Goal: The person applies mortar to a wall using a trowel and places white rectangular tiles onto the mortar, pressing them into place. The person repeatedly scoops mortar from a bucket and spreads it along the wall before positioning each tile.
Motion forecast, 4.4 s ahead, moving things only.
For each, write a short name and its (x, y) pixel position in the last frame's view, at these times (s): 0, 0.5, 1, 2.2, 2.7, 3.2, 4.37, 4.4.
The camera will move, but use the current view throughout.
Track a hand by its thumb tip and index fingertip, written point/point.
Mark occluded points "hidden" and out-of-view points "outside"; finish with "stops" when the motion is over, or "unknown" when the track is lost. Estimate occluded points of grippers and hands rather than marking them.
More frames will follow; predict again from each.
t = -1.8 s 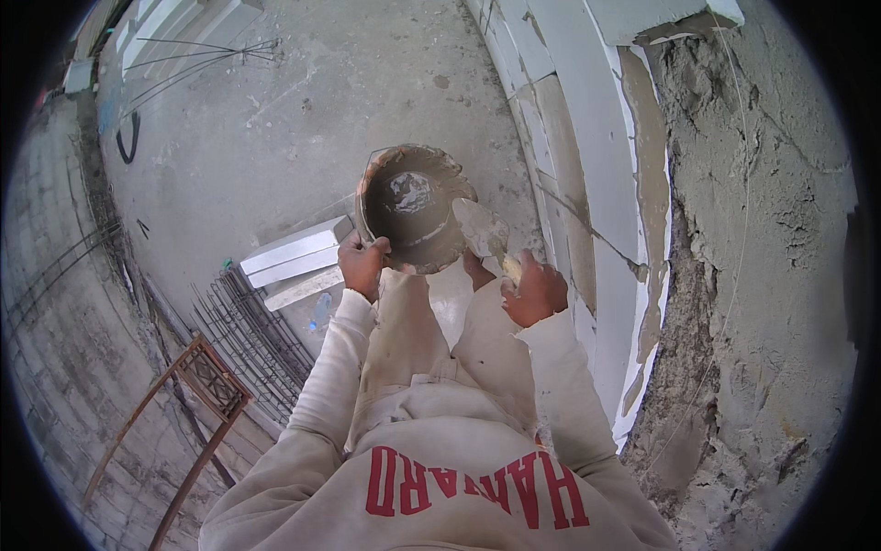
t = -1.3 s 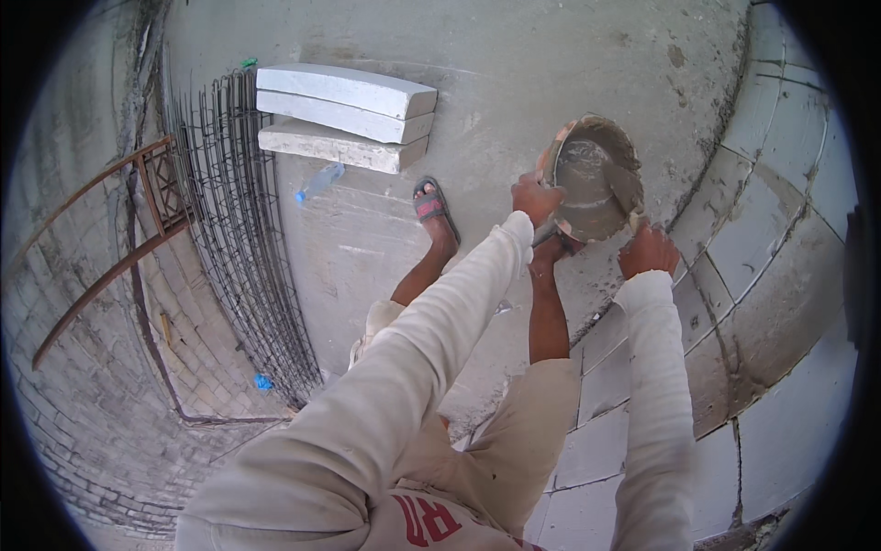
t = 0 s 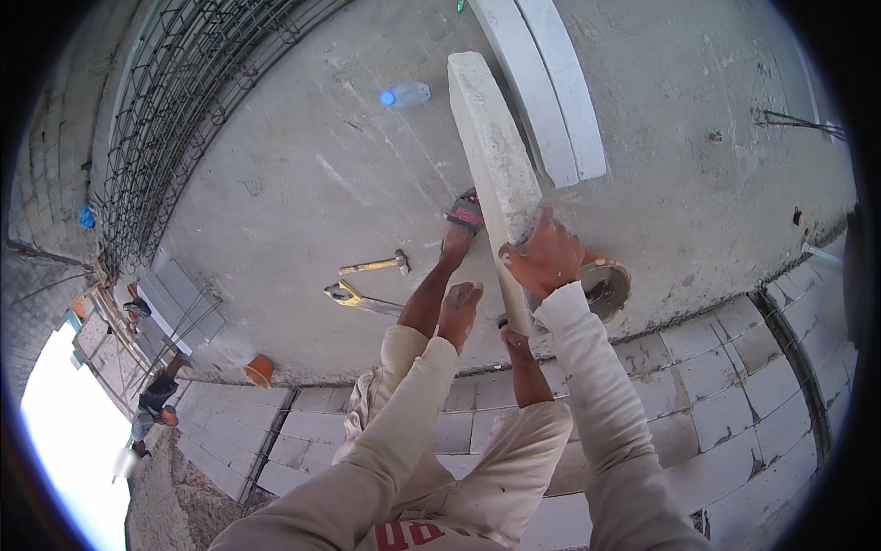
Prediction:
wooden-handled trowel: (597, 291) (597, 291) (597, 291) (597, 291) (608, 303) (611, 311) (574, 332) (578, 331)
white rectangular block: (496, 165) (521, 291) (528, 356) (538, 382) (543, 360) (551, 367) (511, 359) (513, 359)
left hand: (478, 285)/(475, 287) (479, 340)/(504, 343) (503, 360)/(487, 357) (513, 407)/(455, 381) (491, 405)/(437, 376) (492, 401)/(451, 370) (476, 397)/(455, 370) (476, 397)/(455, 369)
right hand: (512, 250)/(551, 206) (534, 316)/(562, 305) (569, 360)/(555, 358) (515, 382)/(502, 372) (574, 293)/(582, 301) (570, 301)/(579, 304) (542, 327)/(532, 323) (551, 326)/(539, 322)

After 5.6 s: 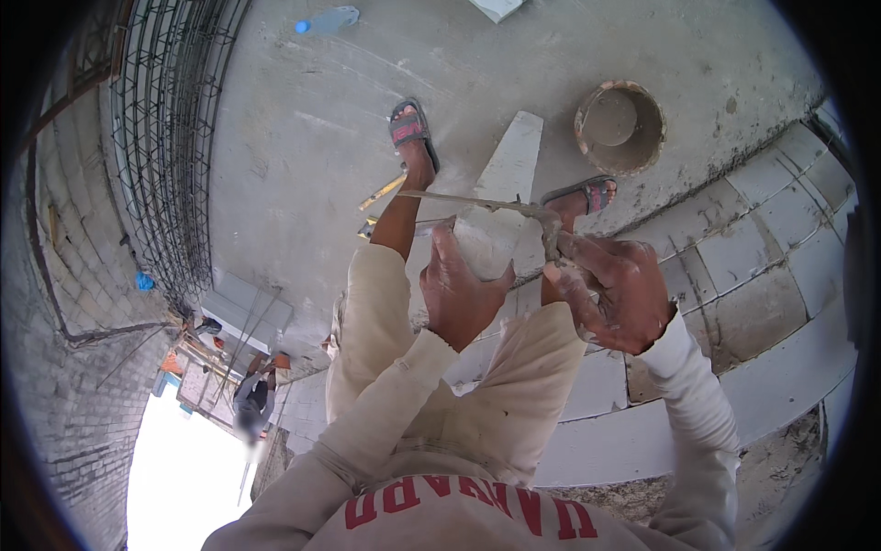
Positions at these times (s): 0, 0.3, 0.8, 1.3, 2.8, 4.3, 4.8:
wooden-handled trowel: (509, 208) (498, 203) (534, 192) (551, 164) (520, 161) (521, 179) (534, 123)
white rectangular block: (498, 200) (497, 201) (510, 205) (503, 197) (478, 206) (488, 198) (472, 201)
left hand: (511, 265)/(459, 226) (512, 264)/(460, 228) (525, 269)/(474, 237) (509, 266)/(459, 230) (487, 285)/(433, 241) (478, 269)/(420, 233) (453, 277)/(404, 241)
right hand: (563, 275)/(566, 249) (548, 260)/(557, 241) (571, 247)/(580, 228) (565, 222)/(571, 211) (543, 199)/(549, 197) (536, 224)/(542, 223) (540, 162)/(546, 152)

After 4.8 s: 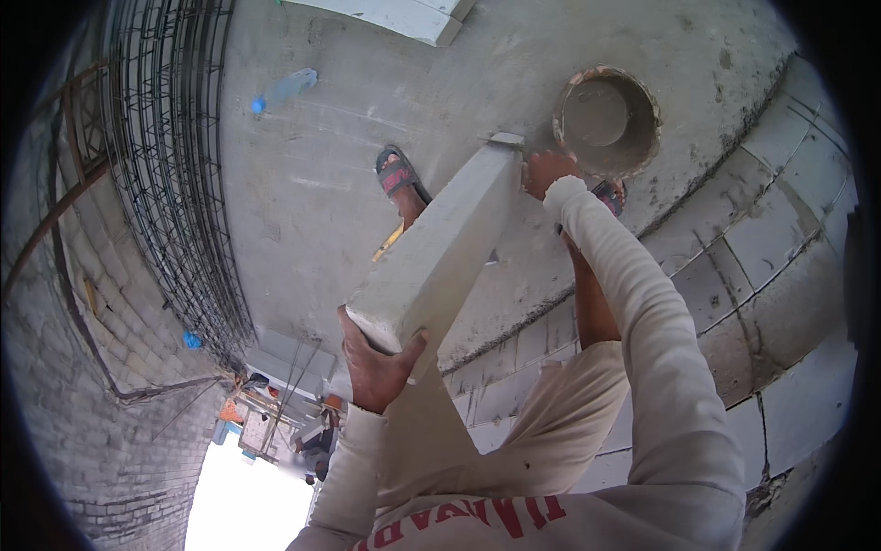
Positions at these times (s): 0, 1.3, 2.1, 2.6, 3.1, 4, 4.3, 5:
wooden-handled trowel: (512, 142) (553, 255) (510, 156) (609, 162) (592, 155) stops
white rectangular block: (438, 255) (456, 259) (448, 265) (466, 270) (484, 292) hidden hidden hidden
left hand: (426, 339)/(371, 308) (457, 334)/(398, 306) (446, 358)/(389, 333) (447, 334)/(391, 314) (449, 340)/(415, 303) unknown
right hand: (533, 183)/(539, 169) (578, 283)/(571, 295) (533, 193)/(542, 186) (606, 200)/(619, 193) (515, 290)/(491, 291) outside outside unknown

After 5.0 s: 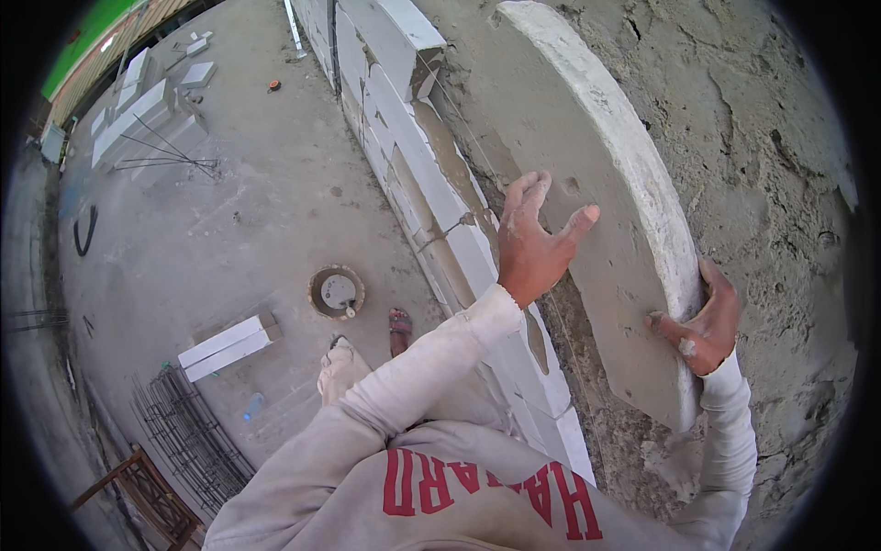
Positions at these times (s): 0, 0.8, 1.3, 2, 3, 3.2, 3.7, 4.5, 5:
white rectangular block: (606, 214) (525, 215) (500, 205) (492, 189) (504, 208) (503, 206) (489, 192) (501, 193) (499, 199)
left hand: (594, 213)/(543, 177) (513, 214)/(503, 202) (488, 202)/(484, 195) (476, 183)/(464, 173) (472, 178)/(459, 169) (468, 178)/(460, 172) (459, 150)/(452, 160) (512, 157)/(445, 148) (501, 153)/(478, 148)
right hand: (667, 322)/(686, 271) (565, 283)/(588, 258) (542, 275)/(566, 248) (525, 247)/(550, 219) (520, 240)/(551, 208) (520, 240)/(549, 209) (581, 299)/(590, 261) (520, 321)/(550, 310) (517, 317)/(549, 309)

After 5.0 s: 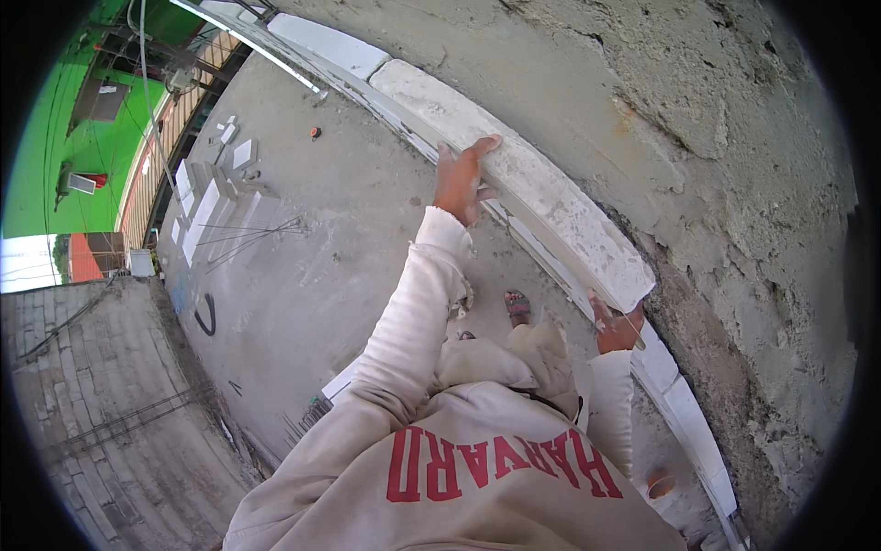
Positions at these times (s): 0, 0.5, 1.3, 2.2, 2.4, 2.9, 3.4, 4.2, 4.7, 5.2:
left hand: (489, 141)/(474, 140) (482, 140)/(482, 137) (481, 139)/(480, 134) (478, 149)/(479, 137) (480, 144)/(481, 131) (379, 81)/(378, 100) (364, 89)/(352, 99) (380, 76)/(371, 82) (376, 78)/(369, 83) (377, 85)/(370, 94)
right hand: (591, 297)/(627, 275) (586, 291)/(615, 274) (639, 297)/(642, 277) (590, 299)/(622, 268) (596, 300)/(624, 269) (597, 299)/(623, 271) (591, 294)/(612, 268) (664, 299)/(647, 307) (655, 301)/(641, 311) (660, 293)/(644, 303)

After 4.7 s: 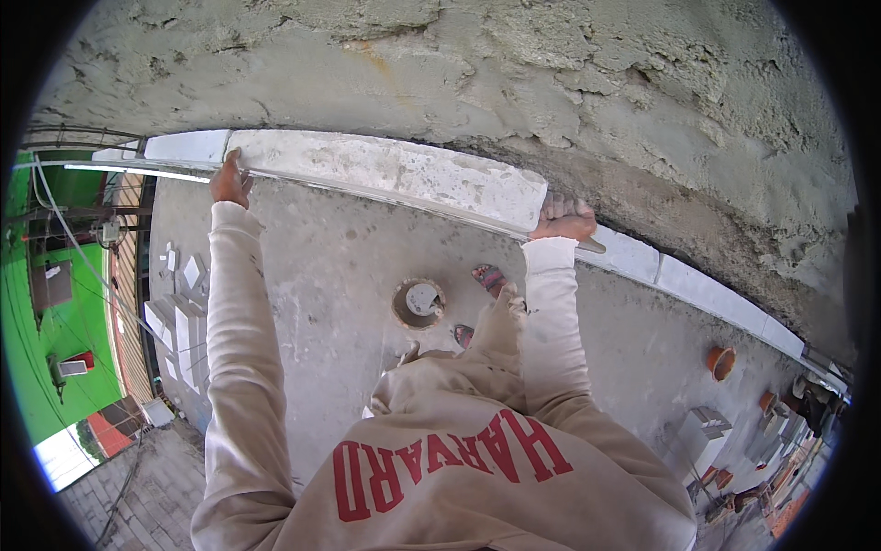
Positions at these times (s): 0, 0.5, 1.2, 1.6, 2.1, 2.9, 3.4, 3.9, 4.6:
orange mortar bucket: (418, 303) (418, 303) (418, 303) (418, 303) (418, 303) (418, 303) (416, 295) (387, 311) (403, 342)
wooden-handled trowel: (436, 307) (436, 307) (436, 307) (436, 307) (436, 307) (436, 307) (427, 296) (394, 319) (416, 351)
white rectangular block: (392, 175) (388, 179) (372, 162) stops
left hand: (236, 147)/(237, 154) (239, 153)/(242, 163) (435, 425)/(434, 430) (426, 425)/(428, 432) (407, 424)/(404, 424) (410, 360)/(410, 361) (428, 317)/(427, 315) (403, 340)/(404, 337) (412, 366)/(412, 363)
right hand: (588, 201)/(579, 219) (589, 191)/(578, 209) (485, 275)/(496, 283) (464, 282)/(475, 282) (477, 280)/(478, 275) (447, 320)/(448, 299) (444, 302)/(444, 298) (424, 318)/(414, 307) (456, 365)/(453, 351)

